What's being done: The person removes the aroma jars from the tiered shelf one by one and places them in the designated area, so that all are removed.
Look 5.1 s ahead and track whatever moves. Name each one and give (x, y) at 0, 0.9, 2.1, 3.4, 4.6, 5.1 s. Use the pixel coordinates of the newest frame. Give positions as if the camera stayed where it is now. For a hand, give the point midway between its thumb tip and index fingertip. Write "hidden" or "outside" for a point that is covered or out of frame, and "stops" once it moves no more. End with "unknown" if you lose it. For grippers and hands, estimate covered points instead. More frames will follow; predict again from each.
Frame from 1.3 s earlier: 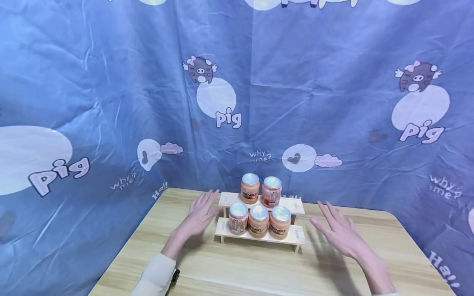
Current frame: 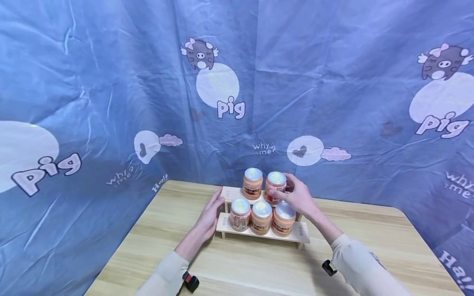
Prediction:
pink aroma jar: (276, 187) (293, 182) (363, 196) (393, 211) stops
right hand: (280, 184) (300, 178) (371, 195) (407, 207) (305, 188) (271, 184)

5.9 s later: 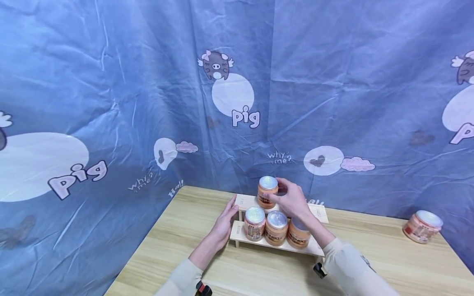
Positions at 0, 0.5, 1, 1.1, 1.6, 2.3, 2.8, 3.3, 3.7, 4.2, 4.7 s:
orange aroma jar: (267, 192) (276, 189) (304, 189) (312, 190) (350, 198) (388, 214) (395, 223) (395, 223) (397, 223) stops
right hand: (274, 188) (286, 184) (315, 185) (323, 186) (365, 195) (404, 215) (409, 224) (414, 220) (385, 203) (319, 223) (308, 232)

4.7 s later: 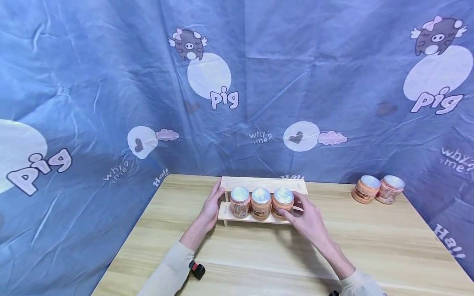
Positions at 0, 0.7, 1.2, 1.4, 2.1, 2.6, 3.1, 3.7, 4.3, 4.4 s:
orange aroma jar: (282, 204) (288, 200) (308, 192) (320, 188) (347, 190) (348, 194) stops
right hand: (289, 205) (298, 201) (321, 191) (332, 188) (361, 191) (362, 193) (363, 193) (345, 188) (297, 198) (289, 201)

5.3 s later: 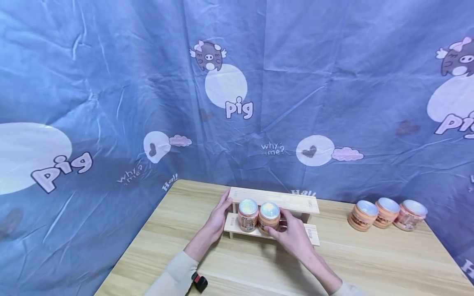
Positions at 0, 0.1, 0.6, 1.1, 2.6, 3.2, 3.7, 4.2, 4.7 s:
orange aroma jar: (269, 219) (269, 218) (278, 218) (306, 219) (385, 230) stops
right hand: (276, 221) (276, 221) (284, 219) (313, 221) (399, 231) (367, 221) (316, 226) (272, 225) (255, 222)

